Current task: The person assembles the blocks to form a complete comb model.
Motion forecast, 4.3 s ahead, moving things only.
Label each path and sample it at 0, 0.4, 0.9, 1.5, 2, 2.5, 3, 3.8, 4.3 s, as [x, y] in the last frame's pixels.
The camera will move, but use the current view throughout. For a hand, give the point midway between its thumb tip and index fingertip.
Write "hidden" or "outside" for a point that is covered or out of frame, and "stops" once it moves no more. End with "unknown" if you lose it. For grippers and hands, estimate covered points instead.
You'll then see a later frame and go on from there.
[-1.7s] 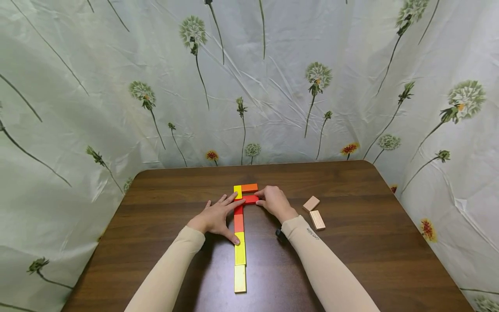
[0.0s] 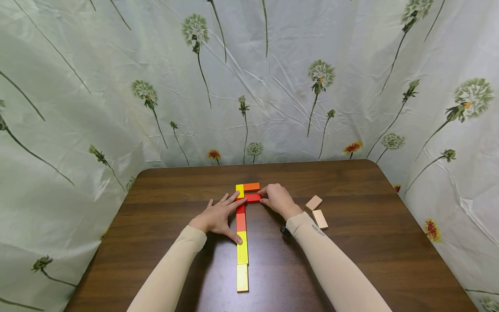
right hand: [256, 198] [256, 198] [266, 197] [293, 189] [310, 188] [318, 198] [317, 202] [315, 203] [311, 199]

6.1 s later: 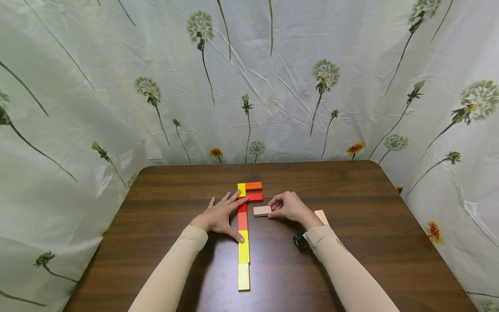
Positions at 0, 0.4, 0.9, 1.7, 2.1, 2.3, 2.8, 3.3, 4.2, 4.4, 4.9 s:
natural wood block with striped grain: [322, 218] [322, 218] [322, 218] [322, 218] [322, 218] [322, 218] [322, 218] [322, 220] [321, 219] [316, 217] [291, 219]
right hand: [266, 214] [263, 214] [260, 213] [261, 212] [268, 211] [276, 208] [309, 205] [321, 224] [326, 227] [321, 225] [296, 225]

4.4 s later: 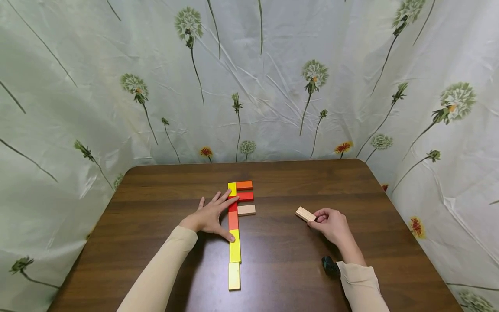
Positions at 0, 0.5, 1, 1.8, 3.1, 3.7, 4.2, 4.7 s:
natural wood block with striped grain: [306, 215] [281, 218] [261, 222] [247, 224] stops
right hand: [311, 223] [286, 224] [266, 227] [252, 227] [235, 276] [234, 282] [233, 282] [242, 268]

